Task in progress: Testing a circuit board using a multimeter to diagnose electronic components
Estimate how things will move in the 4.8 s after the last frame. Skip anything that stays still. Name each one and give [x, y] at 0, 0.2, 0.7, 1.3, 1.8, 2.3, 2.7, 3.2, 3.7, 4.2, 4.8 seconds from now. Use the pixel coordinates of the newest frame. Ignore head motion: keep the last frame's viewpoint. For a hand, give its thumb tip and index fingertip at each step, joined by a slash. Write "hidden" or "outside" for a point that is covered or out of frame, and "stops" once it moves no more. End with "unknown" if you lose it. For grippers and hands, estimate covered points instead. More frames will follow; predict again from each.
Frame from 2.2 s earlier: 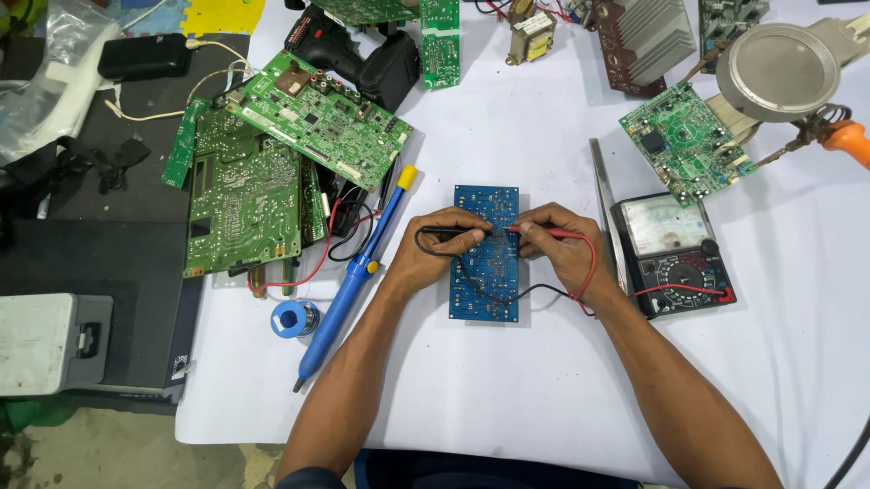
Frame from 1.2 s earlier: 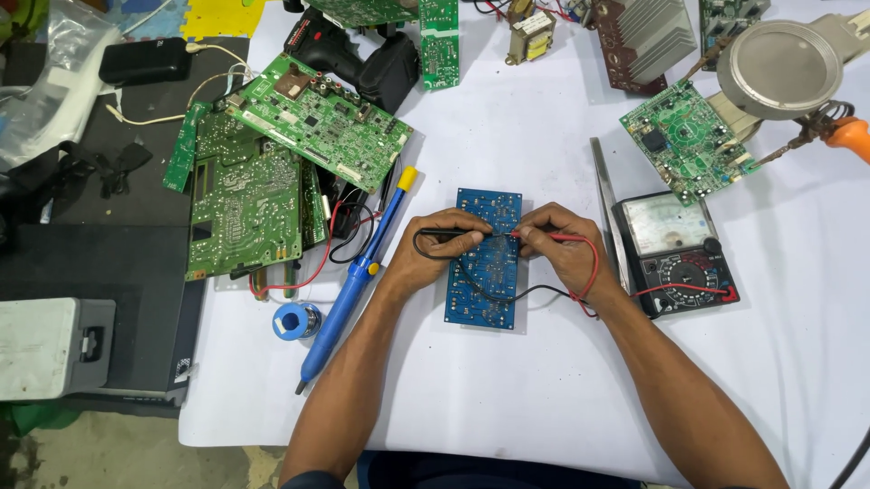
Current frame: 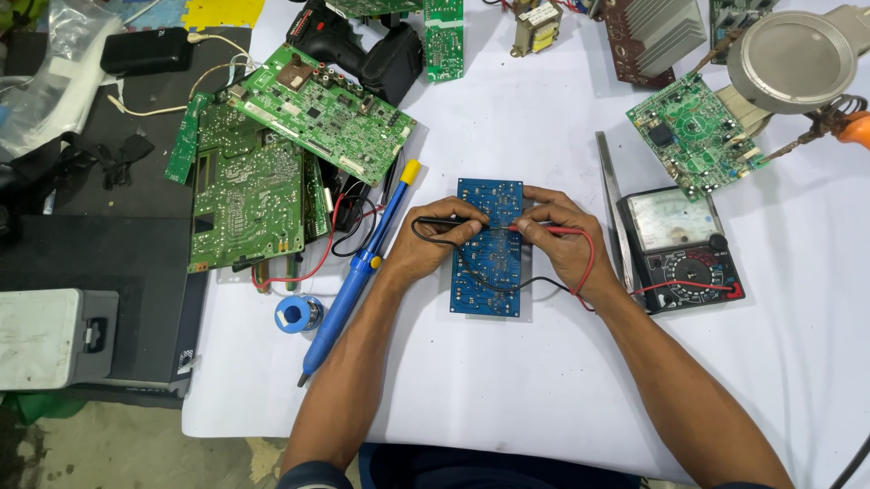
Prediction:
blue circuit board: [487, 247] [488, 248] [489, 247] [489, 246] [494, 251] [498, 262] stops
right hand: [520, 223]/[517, 223] [519, 225]/[516, 222] [520, 228]/[519, 225] [523, 216]/[522, 211] [529, 208]/[524, 206] [522, 216]/[523, 214] stops

